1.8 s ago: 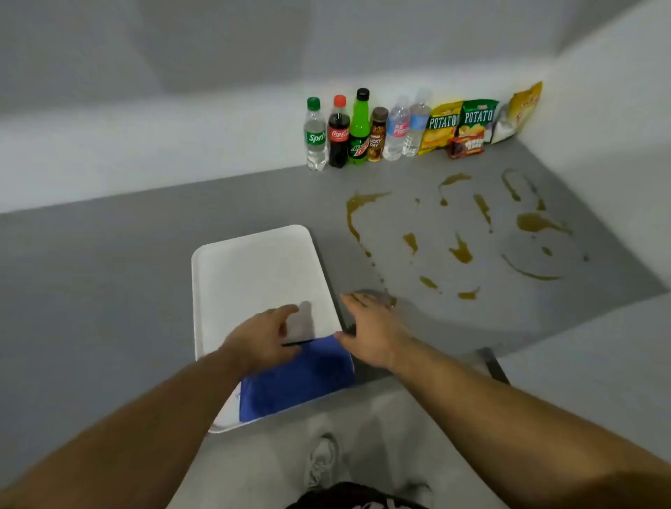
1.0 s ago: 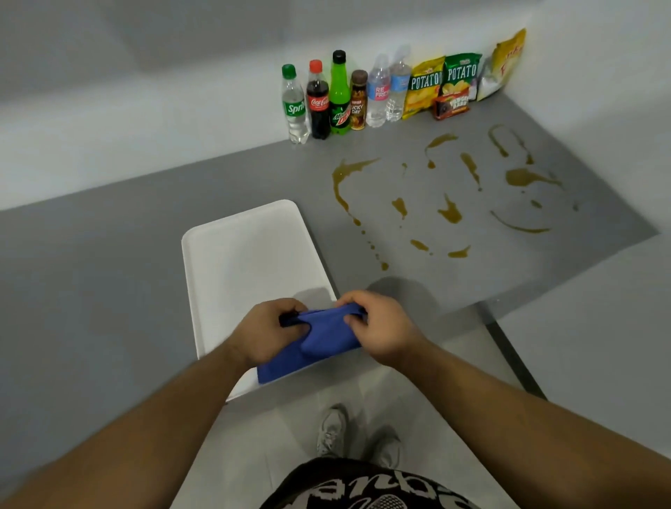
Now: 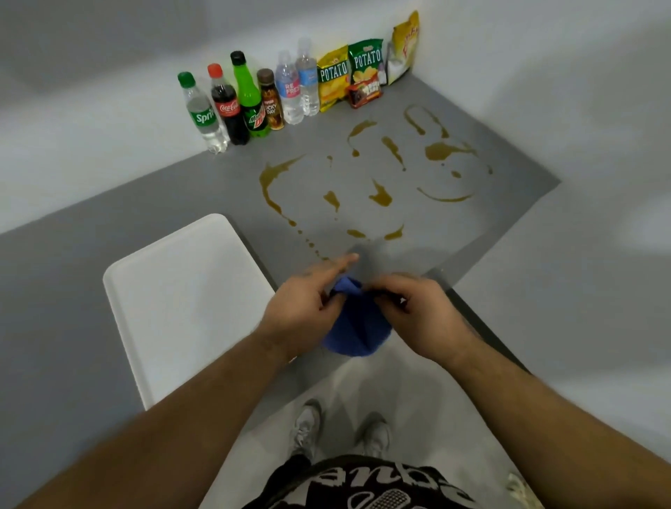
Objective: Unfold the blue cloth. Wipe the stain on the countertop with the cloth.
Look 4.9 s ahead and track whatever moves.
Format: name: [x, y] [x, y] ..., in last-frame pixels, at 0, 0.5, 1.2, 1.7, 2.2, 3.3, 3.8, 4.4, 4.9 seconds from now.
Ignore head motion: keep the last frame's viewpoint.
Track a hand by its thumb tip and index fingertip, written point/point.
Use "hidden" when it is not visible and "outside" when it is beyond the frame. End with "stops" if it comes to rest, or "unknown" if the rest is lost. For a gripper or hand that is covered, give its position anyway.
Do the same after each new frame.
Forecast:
blue cloth: [356, 321] [342, 322] [355, 305] [339, 297] [341, 299] [340, 290] [335, 286] [327, 279] [325, 274]
left hand: [342, 290]/[357, 265] [311, 292]/[316, 297] [304, 290]/[302, 290] [288, 290]/[282, 282] [269, 281]/[263, 267] [270, 281]/[260, 266] [272, 275]/[259, 258] [269, 267]/[257, 247] [268, 267]/[257, 246]
right hand: [380, 295]/[363, 286] [370, 322]/[369, 311] [376, 259]/[376, 244] [331, 291]/[339, 276] [314, 301]/[327, 269] [301, 278]/[315, 251] [298, 274]/[312, 247] [288, 271]/[299, 243] [289, 264]/[304, 237]

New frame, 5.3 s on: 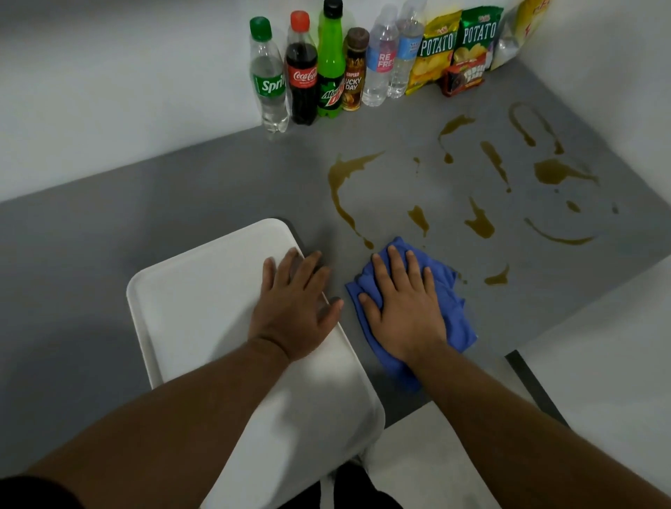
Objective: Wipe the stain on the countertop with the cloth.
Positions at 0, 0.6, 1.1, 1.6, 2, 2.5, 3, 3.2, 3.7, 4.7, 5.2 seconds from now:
blue cloth: [410, 312] [403, 293] [388, 276] [380, 266] [379, 246] [373, 234] [373, 225] [360, 226] [359, 221] [355, 206] [354, 201]
left hand: [337, 300]/[323, 270] [331, 292]/[322, 265] [322, 256]/[307, 232] [308, 240]/[295, 215] [307, 238]/[295, 215] [306, 221]/[288, 197] [289, 215]/[286, 190] stops
right hand: [364, 290]/[381, 255] [355, 280]/[368, 243] [340, 263]/[353, 230] [333, 252]/[352, 218] [339, 227]/[353, 197] [328, 219]/[348, 187] [330, 209]/[346, 180] [317, 216]/[329, 184] [318, 210]/[326, 179] [316, 192]/[323, 165] [316, 188]/[320, 161]

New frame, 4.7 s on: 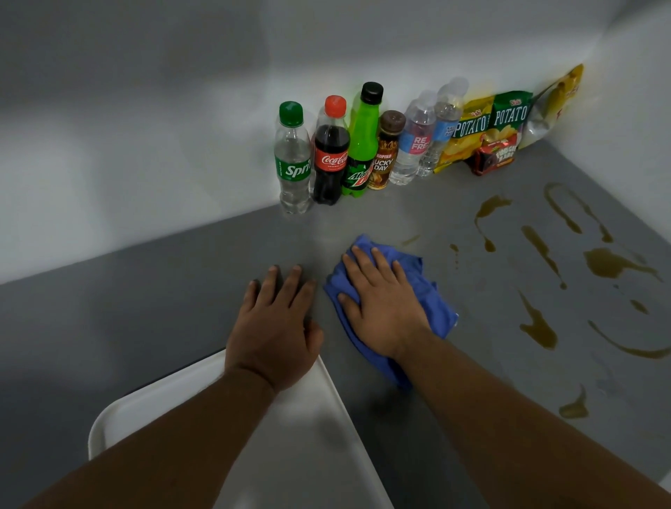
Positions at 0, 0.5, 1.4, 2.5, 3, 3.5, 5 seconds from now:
blue cloth: [390, 307] [387, 301] [406, 275] [395, 318] [421, 397] [464, 437] [561, 484]
left hand: [311, 321]/[306, 286] [312, 322]/[306, 288] [311, 320]/[305, 287] [311, 322]/[302, 286] [312, 324]/[303, 287] [314, 328]/[304, 289] [446, 395]/[428, 349]
right hand: [344, 290]/[349, 254] [342, 285]/[346, 250] [359, 252]/[373, 224] [351, 301]/[355, 266] [373, 378]/[379, 332] [413, 407]/[421, 358] [506, 434]/[513, 386]

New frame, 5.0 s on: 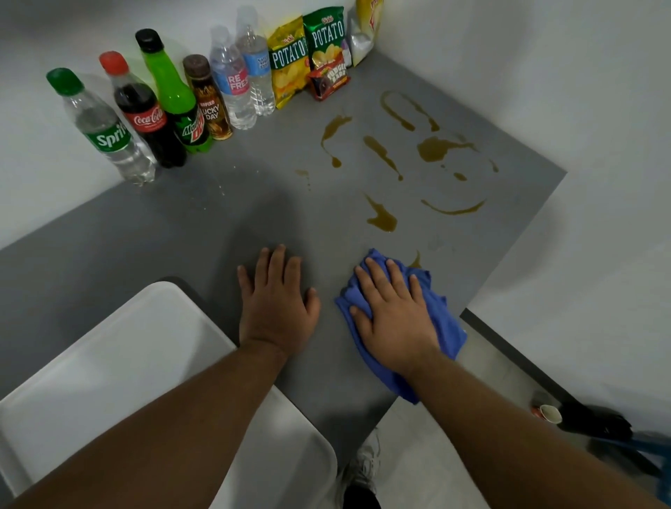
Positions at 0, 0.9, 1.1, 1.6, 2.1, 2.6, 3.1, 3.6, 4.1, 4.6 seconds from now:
blue cloth: [401, 322] [424, 316] [417, 302] [434, 294] [449, 277] [439, 285] [429, 291] [432, 281] [400, 270] [369, 251]
left hand: [310, 292]/[292, 263] [308, 293]/[292, 261] [309, 292]/[291, 261] [310, 291]/[291, 262] [311, 290]/[290, 261] [313, 290]/[292, 261] [310, 291]/[292, 262] [309, 293]/[292, 263] [292, 269]/[277, 242] [277, 243]/[262, 218]
right hand: [356, 303]/[363, 268] [396, 321]/[393, 283] [373, 280]/[383, 247] [399, 275]/[405, 244] [417, 269]/[418, 237] [405, 287]/[400, 251] [388, 296]/[381, 259] [388, 280]/[393, 239] [362, 268]/[363, 227] [330, 246]/[337, 210]

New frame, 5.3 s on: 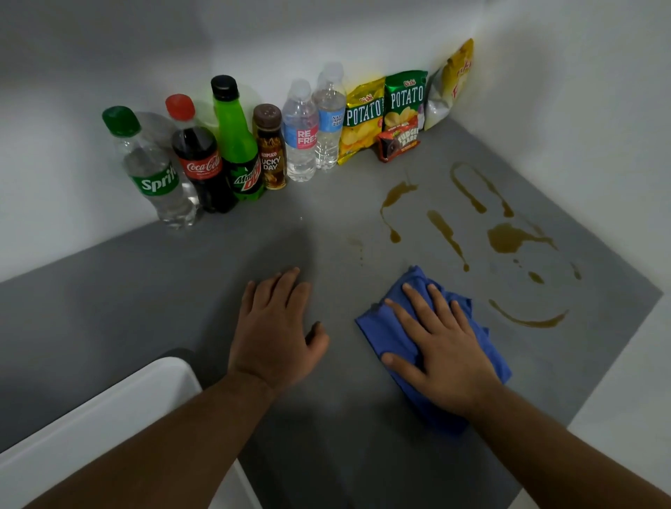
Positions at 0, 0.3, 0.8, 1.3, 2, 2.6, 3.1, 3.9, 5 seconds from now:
blue cloth: [433, 346] [402, 315] [387, 294] [385, 278] [360, 266] [348, 259] [358, 282] [430, 338] [500, 433]
left hand: [315, 329]/[300, 291] [305, 301]/[289, 271] [296, 289]/[280, 263] [293, 290]/[279, 262] [292, 290]/[279, 262] [292, 292]/[279, 263] [293, 292]/[279, 264] [295, 291]/[280, 265] [362, 339]/[357, 309]
right hand: [387, 353]/[392, 300] [356, 298]/[376, 261] [348, 276]/[358, 241] [344, 267]/[355, 230] [320, 257]/[324, 223] [308, 254]/[311, 220] [319, 274]/[321, 240] [392, 338]/[390, 292] [466, 417]/[459, 367]

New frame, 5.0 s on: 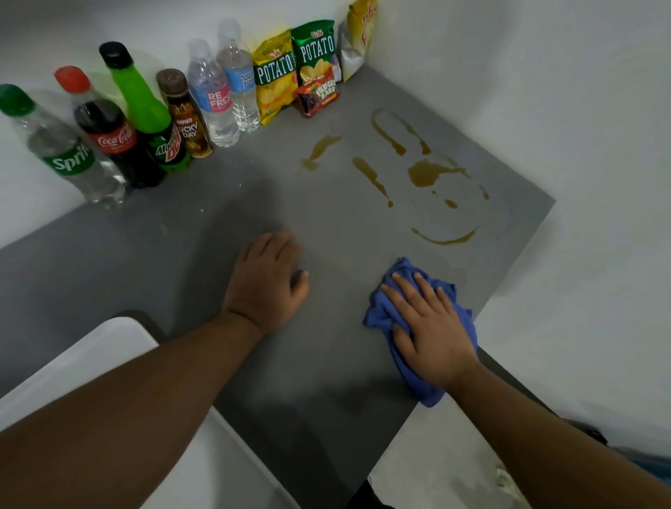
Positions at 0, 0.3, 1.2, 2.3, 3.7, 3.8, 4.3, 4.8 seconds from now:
blue cloth: [421, 329] [409, 339] [452, 297] [466, 269] [427, 250] [411, 238] [411, 225] [401, 218]
left hand: [300, 276]/[293, 252] [353, 274]/[349, 254] [366, 268]/[350, 240] [365, 268]/[351, 240] [361, 270]/[340, 236] [361, 270]/[341, 235] [339, 242]/[327, 217] [303, 209]/[283, 190]
right hand: [394, 322]/[387, 285] [366, 331]/[372, 290] [413, 283]/[418, 250] [426, 256]/[426, 227] [394, 244]/[387, 215] [378, 225]/[379, 197] [377, 213]/[375, 187] [367, 211]/[360, 187]

